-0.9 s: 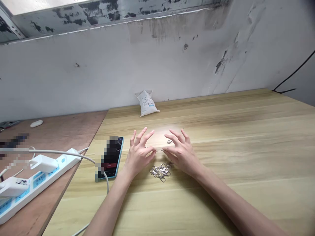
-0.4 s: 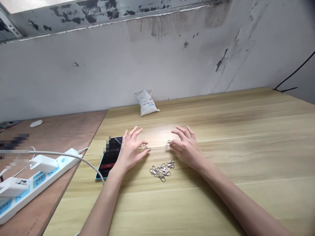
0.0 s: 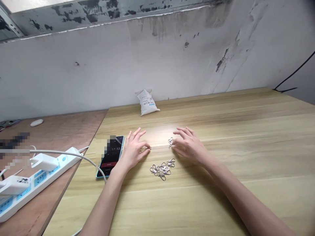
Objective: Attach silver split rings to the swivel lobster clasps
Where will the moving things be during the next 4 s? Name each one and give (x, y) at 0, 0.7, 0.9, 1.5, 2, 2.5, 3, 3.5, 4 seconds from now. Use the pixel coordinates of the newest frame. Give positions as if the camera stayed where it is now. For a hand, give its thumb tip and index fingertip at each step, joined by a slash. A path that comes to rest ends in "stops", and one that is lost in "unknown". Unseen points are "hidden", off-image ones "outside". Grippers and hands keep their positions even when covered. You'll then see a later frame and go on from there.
silver swivel lobster clasp: (171, 161) (168, 160) (166, 158) (164, 152) stops
small silver split ring: hidden hidden hidden (153, 148) (156, 150) (158, 151) (158, 152) stops
left hand: (149, 149)/(149, 149) (150, 145)/(150, 149) (149, 145)/(151, 148) (151, 146)/(155, 147) (154, 148)/(153, 151) (156, 150)/(155, 153) (156, 150)/(155, 154) stops
right hand: (174, 148)/(175, 147) (172, 156)/(171, 160) (170, 154)/(171, 159) (168, 151)/(170, 154) (167, 151)/(169, 155) (168, 151)/(169, 155) (168, 150)/(168, 153) (167, 150)/(170, 155) (167, 151)/(170, 155)

